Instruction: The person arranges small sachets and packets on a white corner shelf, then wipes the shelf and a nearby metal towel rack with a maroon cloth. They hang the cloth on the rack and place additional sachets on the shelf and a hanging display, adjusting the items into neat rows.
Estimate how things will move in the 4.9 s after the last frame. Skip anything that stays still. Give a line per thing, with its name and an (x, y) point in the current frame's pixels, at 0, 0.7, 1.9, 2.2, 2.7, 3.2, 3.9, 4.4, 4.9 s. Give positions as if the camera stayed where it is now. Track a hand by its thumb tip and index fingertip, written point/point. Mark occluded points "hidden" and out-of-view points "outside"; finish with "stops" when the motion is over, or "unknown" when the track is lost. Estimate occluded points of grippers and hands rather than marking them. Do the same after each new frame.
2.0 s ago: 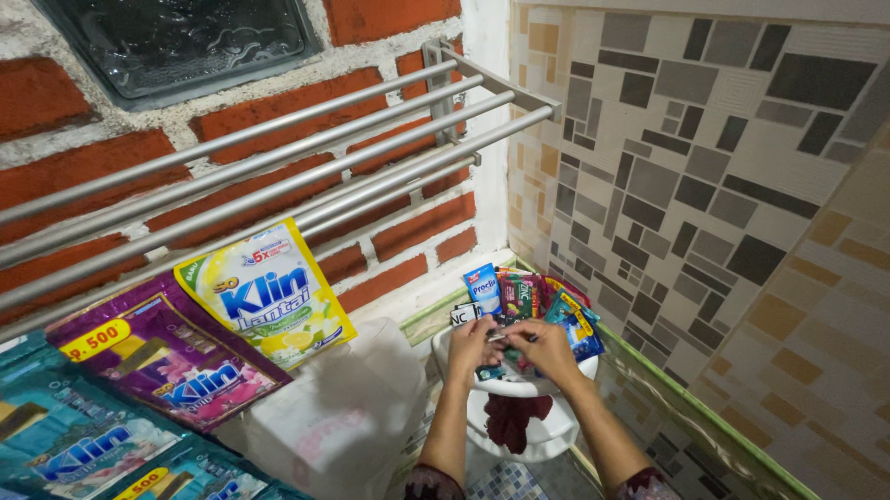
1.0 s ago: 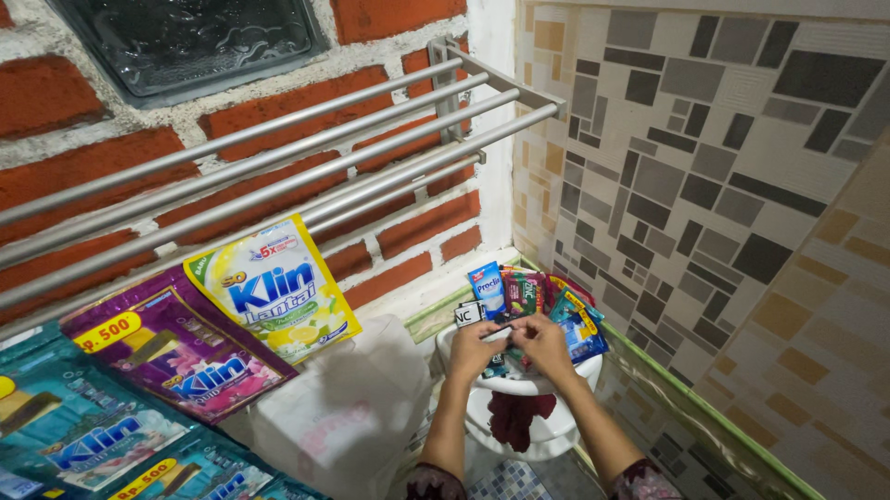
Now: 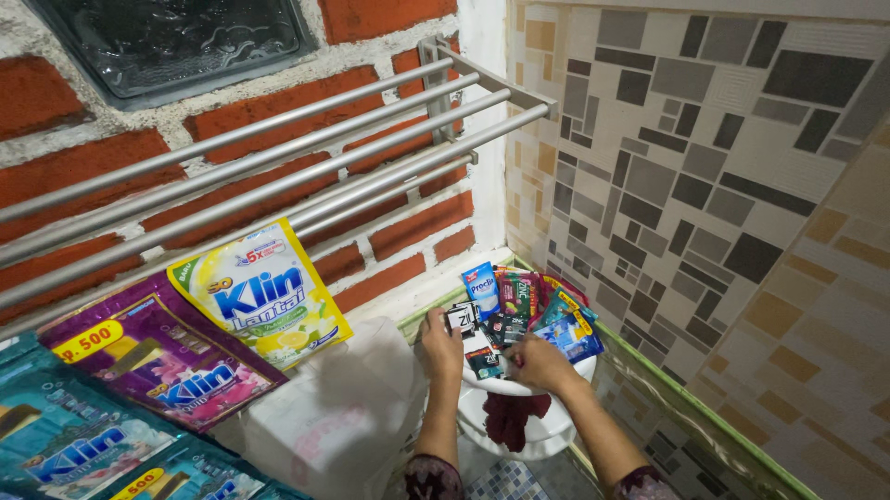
black and white Zinc sachet: (470, 337) (462, 321) (462, 321) (462, 321) hidden hidden hidden hidden hidden
black and white Zinc sachet: (509, 331) (505, 338) (503, 340) (492, 338) (477, 336) (472, 335) (466, 328) (465, 324) (460, 317)
left hand: (458, 330)/(442, 313) (495, 342)/(491, 335) (504, 337)/(500, 335) (490, 330)/(483, 329) (465, 330)/(458, 330) (464, 337)/(446, 321) (467, 340)/(448, 324) (473, 333)/(460, 335) (497, 344)/(486, 344)
right hand: (512, 369)/(505, 356) (506, 376)/(503, 358) (516, 329)/(518, 325) (510, 334)/(509, 318) (517, 338)/(511, 328) (499, 348)/(500, 317) (509, 366)/(492, 344) (513, 351)/(501, 346) (514, 343)/(507, 345)

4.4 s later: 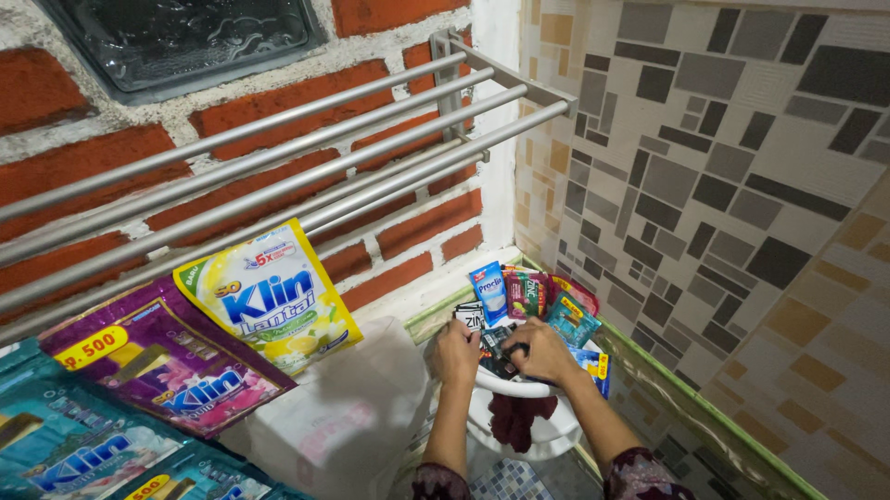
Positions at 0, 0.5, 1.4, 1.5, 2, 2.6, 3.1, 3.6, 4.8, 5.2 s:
black and teal Zinc sachet: (501, 350) (505, 341) (508, 333) (509, 332) (514, 326) (505, 312) (497, 314) stops
left hand: (479, 333)/(466, 336) (503, 346)/(491, 345) (494, 322)/(496, 319) (498, 320)/(501, 320) (506, 324)/(502, 311) (505, 346)/(502, 335) (507, 344)/(505, 330) (506, 344)/(504, 324) (488, 346)/(488, 331) (485, 328)/(480, 320)
right hand: (520, 353)/(508, 347) (521, 345)/(513, 347) (519, 316)/(519, 310) (517, 319)/(517, 311) (515, 327)/(515, 311) (513, 311)/(516, 305) (510, 314)/(513, 303) (514, 318)/(507, 309) (502, 352)/(500, 335) (510, 316)/(514, 312)

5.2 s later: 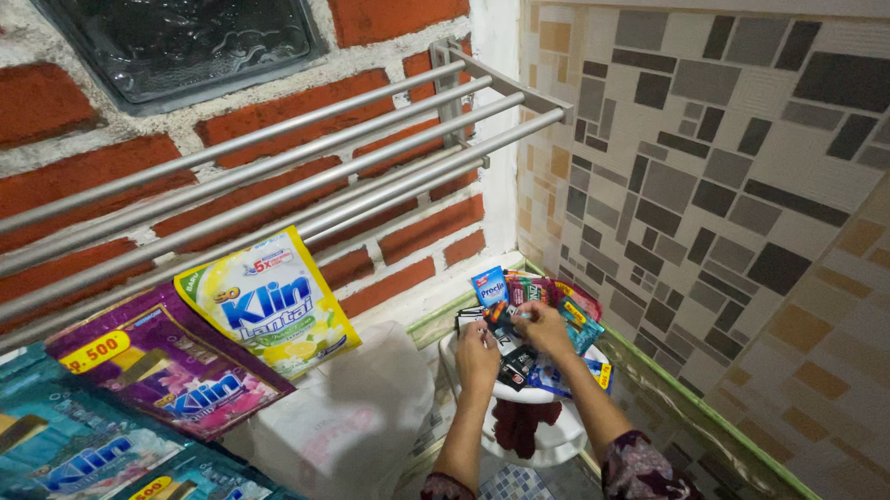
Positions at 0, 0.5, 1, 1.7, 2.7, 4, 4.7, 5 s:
black and orange Zinc sachet: (508, 333) (507, 334) (502, 320) (498, 314) stops
black and white Zinc sachet: hidden hidden hidden hidden (513, 353) (510, 336) (481, 340) (471, 337)
left hand: (488, 333)/(483, 324) (494, 338)/(494, 320) (501, 339)/(496, 322) (497, 342)/(498, 327) (507, 356)/(502, 329) (506, 326)/(496, 323) (470, 339)/(453, 318) (473, 343)/(453, 321)
right hand: (514, 321)/(518, 317) (513, 320)/(518, 316) (515, 317)/(518, 314) (519, 325)/(507, 319) (515, 336)/(515, 324) (518, 315)/(520, 314) (493, 339)/(495, 340) (484, 341)/(488, 341)

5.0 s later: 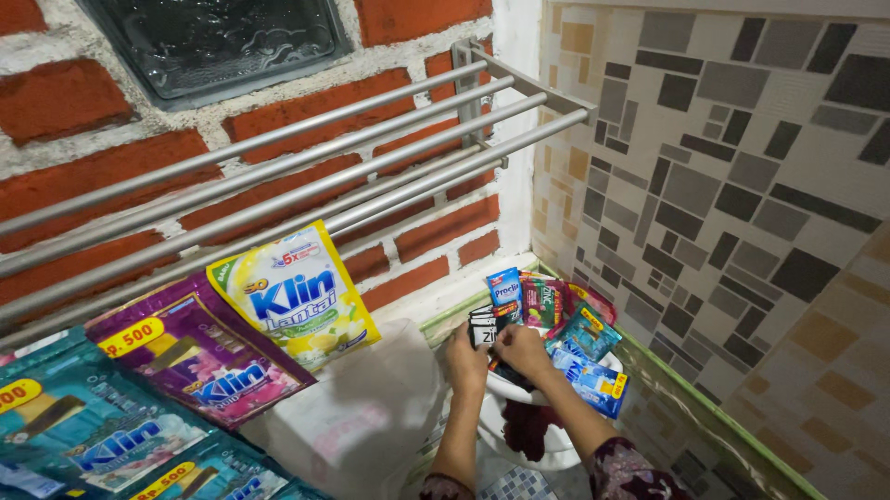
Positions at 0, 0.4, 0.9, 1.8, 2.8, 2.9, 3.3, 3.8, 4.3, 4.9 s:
black and teal Zinc sachet: hidden hidden hidden (511, 364) (513, 331) stops
blue So Klin sachets: (594, 382) (594, 382) (594, 382) (594, 382) (594, 382) (594, 382) (594, 382) (614, 375) (596, 373) (593, 383)
left hand: (486, 344)/(466, 321) (485, 345)/(465, 317) (482, 342)/(466, 322) (503, 368)/(496, 364) (511, 352)/(510, 340) (510, 352)/(509, 339) (516, 352)/(510, 337) (565, 391)/(543, 352) (571, 379)/(555, 347) (603, 404)/(598, 371)
right hand: (497, 342)/(501, 342) (494, 340)/(500, 335) (502, 340)/(506, 333) (511, 373)/(510, 356) (518, 322)/(529, 318) (518, 322)/(528, 317) (526, 322)/(528, 310) (552, 344)/(551, 338) (561, 345)/(562, 339) (604, 360)/(604, 357)

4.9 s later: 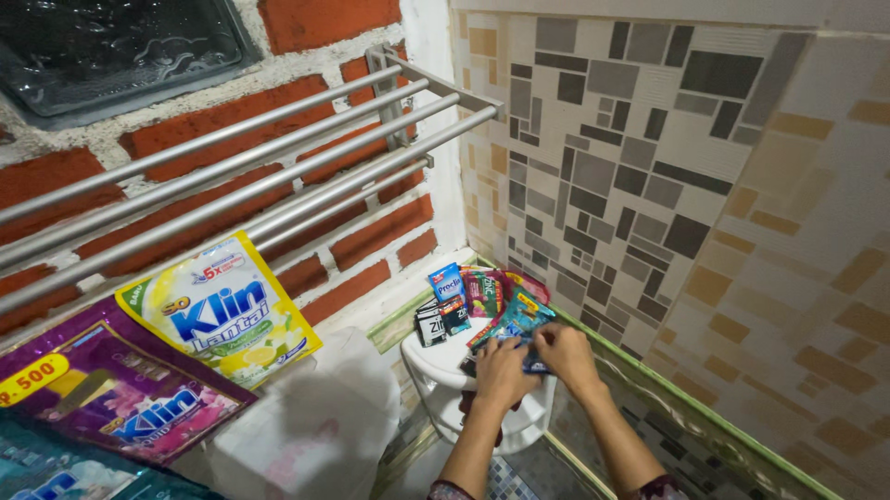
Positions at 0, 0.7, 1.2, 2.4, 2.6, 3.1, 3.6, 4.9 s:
blue So Klin sachets: (530, 357) (511, 319) (527, 318) (516, 316) (513, 319) (534, 300) (520, 313) (512, 317)
dark red detergent sachet: (528, 287) (528, 287) (528, 287) (528, 287) (528, 287) (518, 333) (501, 318) (526, 297)
left hand: (540, 375)/(533, 345) (514, 324)/(511, 326) (521, 334)/(502, 310) (518, 343)/(498, 314) (513, 341)/(498, 323) (510, 343)/(498, 321) (500, 347)/(480, 326) (524, 346)/(489, 316)
right hand: (538, 334)/(538, 331) (514, 360)/(520, 325) (535, 343)/(551, 328) (530, 329)/(537, 321) (512, 340)/(532, 333) (536, 310)/(536, 311) (522, 323)/(527, 323) (537, 321)/(540, 318)

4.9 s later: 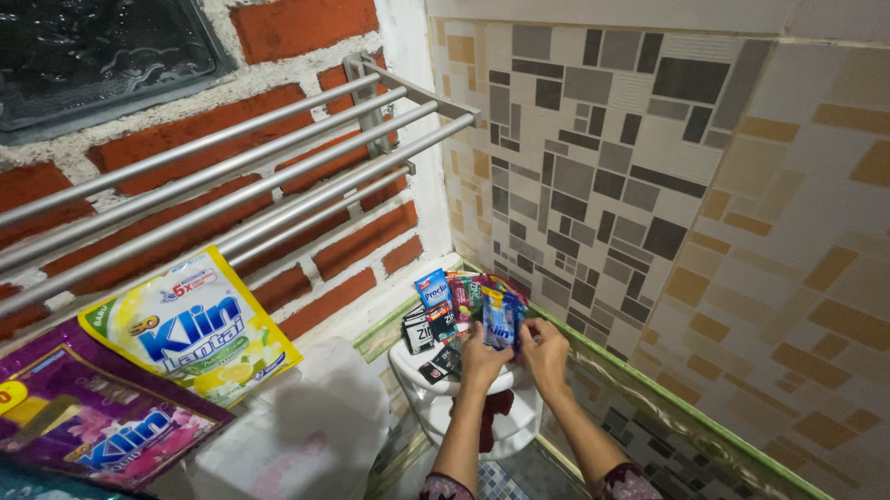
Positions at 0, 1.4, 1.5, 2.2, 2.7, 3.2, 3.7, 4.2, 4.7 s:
blue So Klin sachets: (498, 321) (508, 311) stops
dark red detergent sachet: (513, 300) (523, 287) stops
green and pink sachet: (460, 340) (460, 340) (460, 340) (482, 334) (473, 336) (475, 339) (477, 344) (467, 325) (467, 325)
left hand: (512, 349)/(477, 320) (522, 345)/(490, 314) (520, 345)/(489, 313) (497, 351)/(475, 319) (487, 353)/(458, 338) (483, 355)/(448, 343) (475, 345)/(462, 331) (459, 317)/(455, 316) (458, 313)/(454, 314)
right hand: (523, 324)/(526, 321) (529, 336)/(534, 328) (533, 338)/(538, 331) (510, 345)/(511, 336) (498, 351)/(496, 336) (499, 350)/(498, 335) (497, 349)/(497, 333) stops

